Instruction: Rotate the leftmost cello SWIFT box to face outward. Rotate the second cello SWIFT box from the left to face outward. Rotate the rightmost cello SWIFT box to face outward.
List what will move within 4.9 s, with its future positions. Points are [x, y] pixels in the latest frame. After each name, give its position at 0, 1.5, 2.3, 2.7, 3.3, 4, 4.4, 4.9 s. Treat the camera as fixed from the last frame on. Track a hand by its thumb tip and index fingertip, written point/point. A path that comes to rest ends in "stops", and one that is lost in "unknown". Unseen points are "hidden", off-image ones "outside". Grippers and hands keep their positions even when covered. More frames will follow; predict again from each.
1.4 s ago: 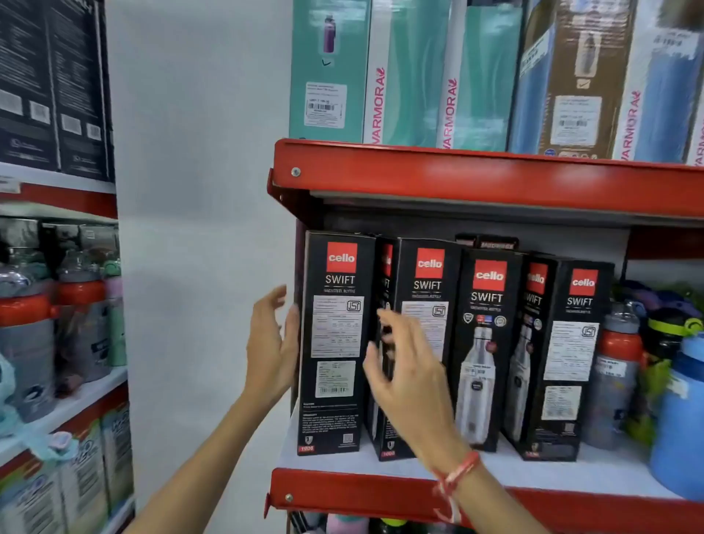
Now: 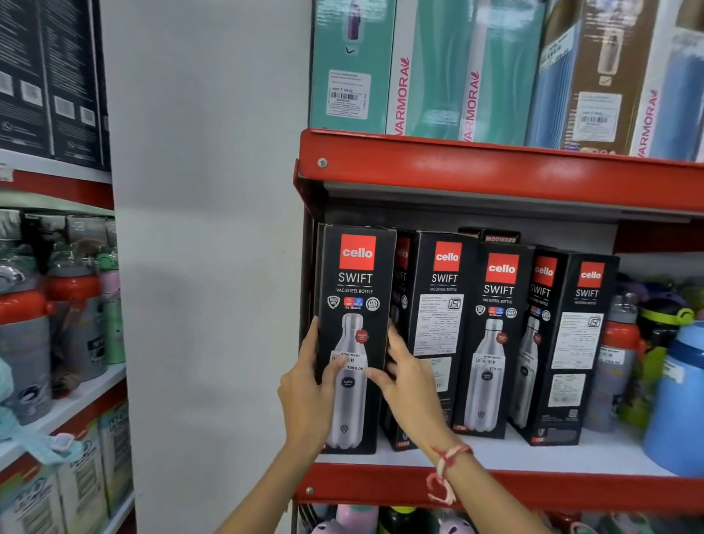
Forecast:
black cello SWIFT bottle box: [430, 336] [451, 333] [440, 342] stops
black cello SWIFT bottle box: [565, 347] [565, 347] [565, 347] [563, 346] [590, 344] [553, 349] [567, 348] [563, 348]
left hand: [343, 355]/[314, 315] [468, 385]/[418, 314] [454, 378]/[411, 312] [520, 360]/[514, 315] [622, 385]/[561, 326] [592, 383]/[522, 323] [572, 372]/[532, 332] [341, 386]/[328, 356]
right hand: [365, 368]/[382, 315] [473, 374]/[478, 298] [509, 341]/[514, 318] [537, 348]/[607, 324] [624, 362]/[624, 303] [604, 338]/[565, 317] [614, 329]/[616, 284] [391, 398]/[395, 360]

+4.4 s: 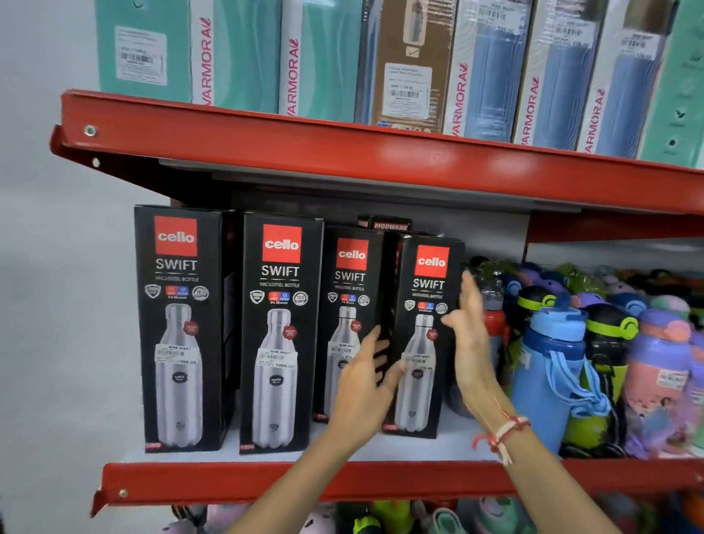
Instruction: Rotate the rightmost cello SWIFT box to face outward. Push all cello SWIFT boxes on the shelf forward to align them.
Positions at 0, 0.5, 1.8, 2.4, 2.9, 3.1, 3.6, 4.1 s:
black cello SWIFT bottle box: [181, 328] [175, 328] [161, 338] stops
black cello SWIFT bottle box: [278, 333] [278, 333] [274, 333] [268, 338] stops
black cello SWIFT bottle box: [347, 327] [347, 327] [347, 327] [347, 327] [347, 327] [347, 327] [353, 333] [353, 347]
left hand: [405, 360]/[380, 320] [112, 381]/[125, 348] [227, 413]/[231, 368] [180, 427]/[218, 390] [251, 429]/[265, 393] [342, 399]/[321, 370] [330, 378]/[324, 374] [295, 439]/[312, 414]
right hand: [444, 315]/[460, 270] [189, 392]/[216, 351] [279, 399]/[302, 358] unknown

